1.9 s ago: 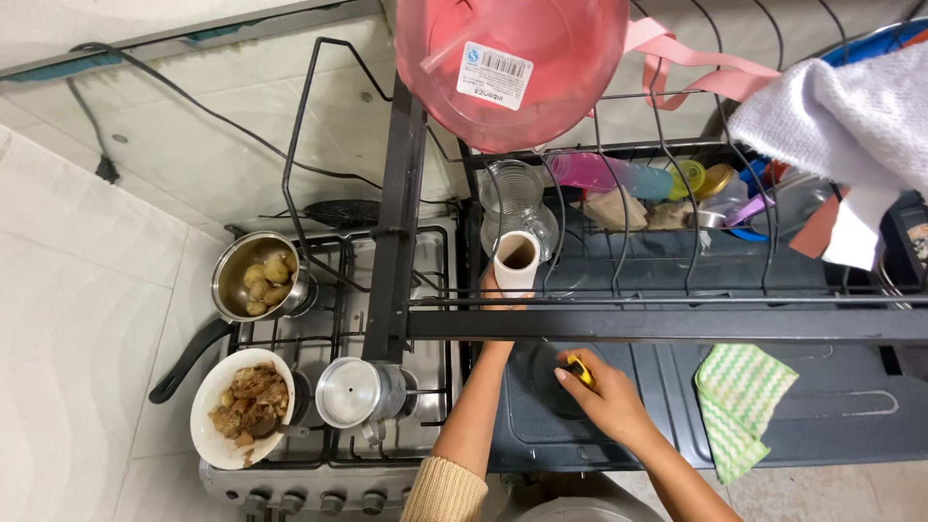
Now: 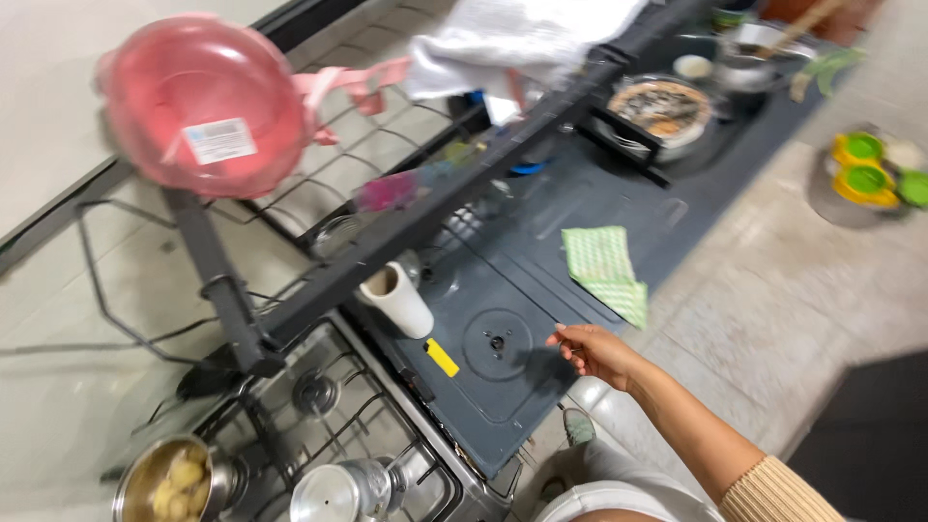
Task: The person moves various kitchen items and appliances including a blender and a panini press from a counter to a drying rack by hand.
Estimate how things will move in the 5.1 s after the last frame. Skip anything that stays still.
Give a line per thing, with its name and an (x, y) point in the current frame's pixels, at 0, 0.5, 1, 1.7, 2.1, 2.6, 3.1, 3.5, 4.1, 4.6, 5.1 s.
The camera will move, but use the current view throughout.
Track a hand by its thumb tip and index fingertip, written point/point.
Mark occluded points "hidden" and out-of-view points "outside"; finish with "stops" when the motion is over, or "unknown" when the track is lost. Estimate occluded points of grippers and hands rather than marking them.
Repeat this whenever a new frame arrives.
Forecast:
right hand: (556, 326)/(549, 343) (724, 421)/(702, 430) outside outside unknown

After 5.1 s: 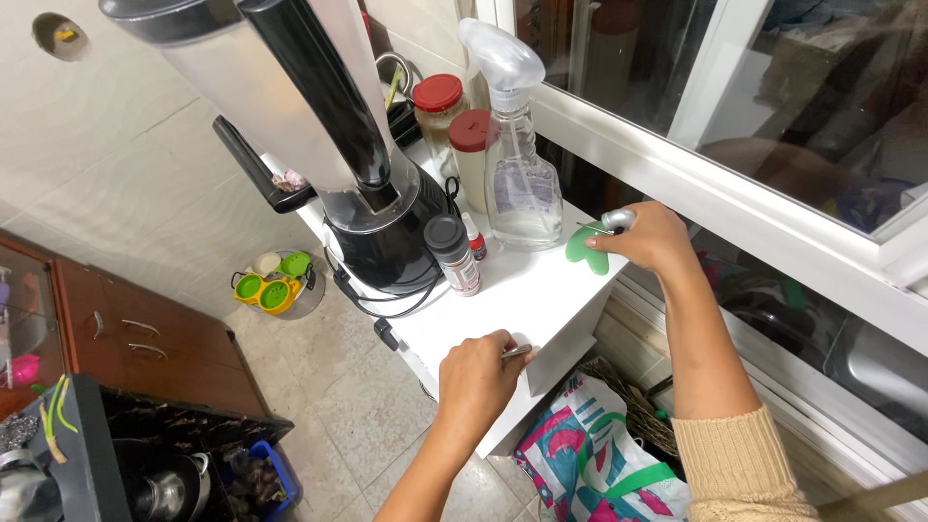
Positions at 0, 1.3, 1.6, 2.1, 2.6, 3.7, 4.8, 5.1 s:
silver metal valve: (618, 220) (724, 359) (685, 326) (657, 309) (708, 340) (764, 378) stops
small black-handled screwdriver: (594, 228) hidden hidden hidden hidden (723, 354) stops
flat green heart-shaped stone: (587, 248) hidden hidden hidden (682, 314) stops
thin curved metal tool: (516, 351) (570, 492) hidden hidden hidden (630, 451) (690, 353) (670, 339)
left hand: (528, 355)/(514, 361) (571, 493)/(549, 501) (590, 486)/(568, 496) (593, 466)/(578, 477) (619, 466)/(602, 476) (634, 461)/(624, 472) (684, 339)/(708, 350) (656, 324)/(681, 329)
right hand: (587, 242)/(605, 232) (746, 374)/(735, 367) (710, 341)/(698, 333) (681, 317)/(671, 309) (729, 353)/(722, 340) (767, 390)/(778, 380) (716, 404)/(720, 396) (696, 370)/(684, 365)

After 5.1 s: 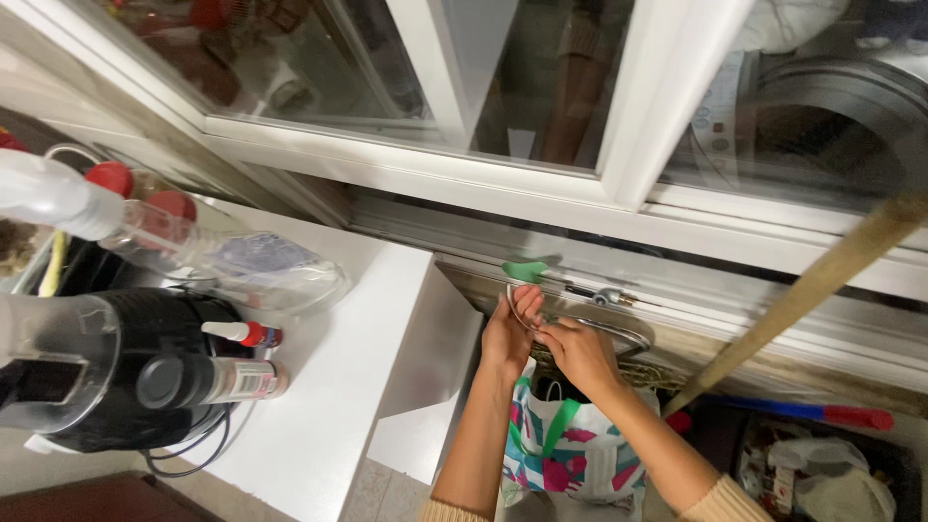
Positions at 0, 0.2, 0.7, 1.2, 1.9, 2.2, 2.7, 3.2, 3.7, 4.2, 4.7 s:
thin curved metal tool: (516, 307) (485, 271) (468, 261) (467, 270) (467, 270) (467, 270) (467, 270) (467, 270) (467, 270) hidden hidden
spice shaker with black cap: (213, 381) (213, 381) (213, 381) (213, 381) (210, 375) (228, 395) (447, 412) (475, 425) (463, 451) outside outside
small red glue bottle with white cap: (244, 334) (244, 334) (244, 334) (244, 334) (249, 327) (348, 345) (632, 296) (642, 295) (639, 301) (639, 301) hidden
left hand: (502, 296)/(526, 288) (475, 328)/(501, 318) (482, 390)/(497, 382) (365, 485)/(367, 465) (228, 398)/(143, 392) (245, 417)/(206, 410) (466, 437)/(441, 401) (497, 445)/(469, 412) (485, 471)/(453, 437) outside outside
right hand: (545, 331)/(536, 329) (518, 290)/(517, 291) (497, 277)/(496, 283) (390, 334)/(380, 332) (246, 341)/(232, 327) (349, 348)/(347, 331) (634, 296)/(639, 287) (640, 293)/(653, 290) (560, 356)/(563, 355) outside outside

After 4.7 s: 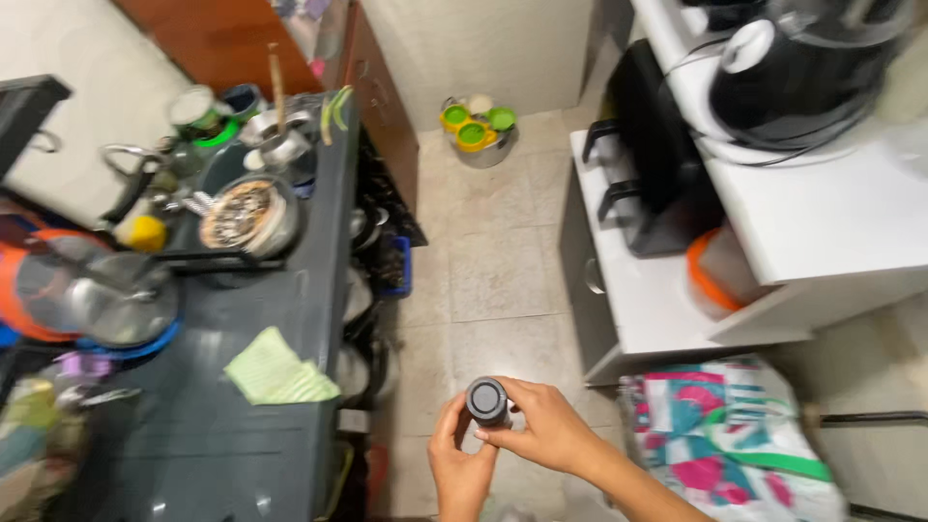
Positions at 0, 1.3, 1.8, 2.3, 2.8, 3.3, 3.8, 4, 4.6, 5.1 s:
spice shaker with black cap: (489, 405) outside outside outside outside stops
left hand: (502, 427)/(481, 396) outside outside outside outside (295, 471)/(301, 465) (561, 349)/(570, 348) (718, 304)/(727, 304) (890, 179)/outside outside
right hand: (481, 437)/(478, 391) outside outside outside outside (353, 477)/(355, 476) (598, 377)/(593, 372) (782, 318)/(781, 313) outside outside

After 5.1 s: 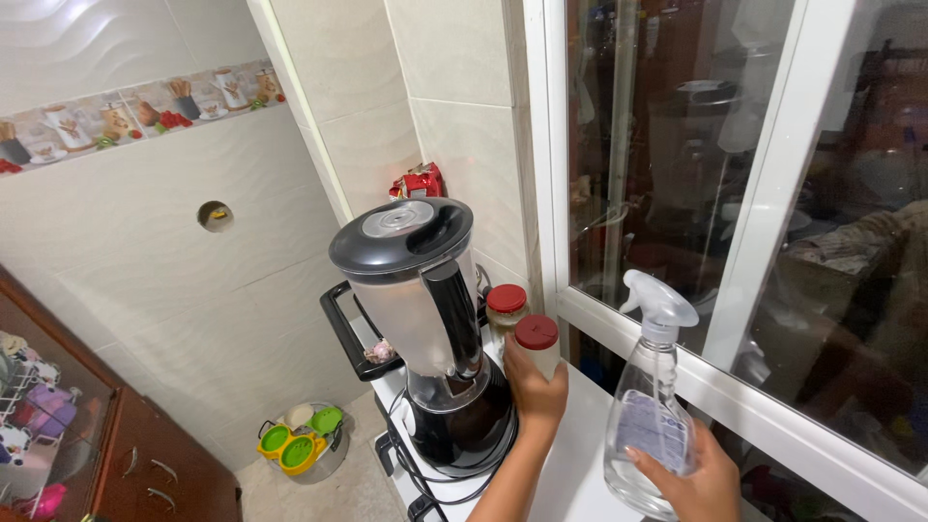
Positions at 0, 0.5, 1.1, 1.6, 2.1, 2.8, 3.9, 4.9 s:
clear spray bottle: (651, 409) (639, 423) outside outside hidden hidden hidden hidden
plastic container with dark red lid: (538, 352) (550, 396) outside outside hidden hidden hidden hidden
left hand: (562, 363)/(508, 336) (576, 407)/(534, 371) outside outside unknown
right hand: (629, 454)/(653, 431) (625, 470)/(648, 441) outside outside unknown

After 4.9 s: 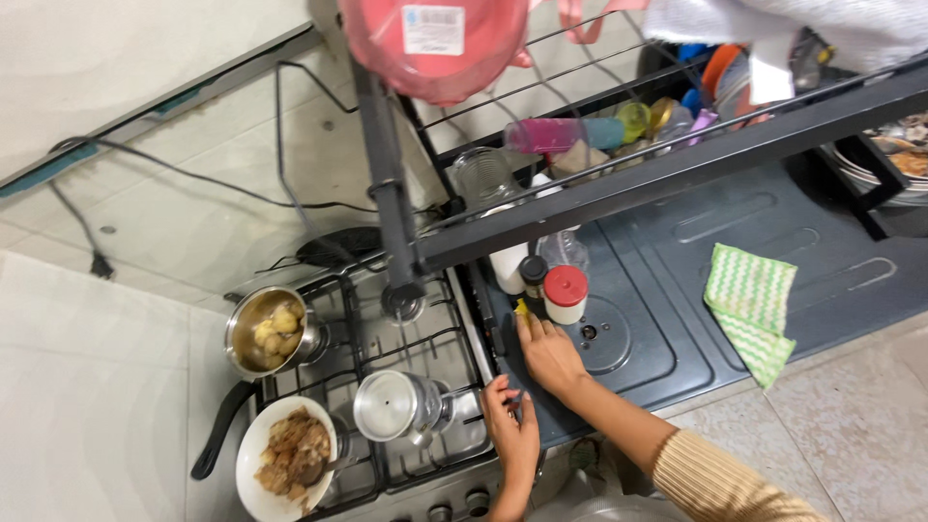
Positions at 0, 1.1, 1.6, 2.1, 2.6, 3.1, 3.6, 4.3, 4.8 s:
yellow lighter: (522, 309) (535, 405) (557, 394) hidden hidden hidden hidden hidden hidden
left hand: (521, 397)/(507, 378) (528, 380)/(516, 366) (691, 364)/(688, 357) outside unknown
right hand: (530, 344)/(519, 314) (545, 428)/(541, 386) (777, 426)/(781, 402) outside unknown

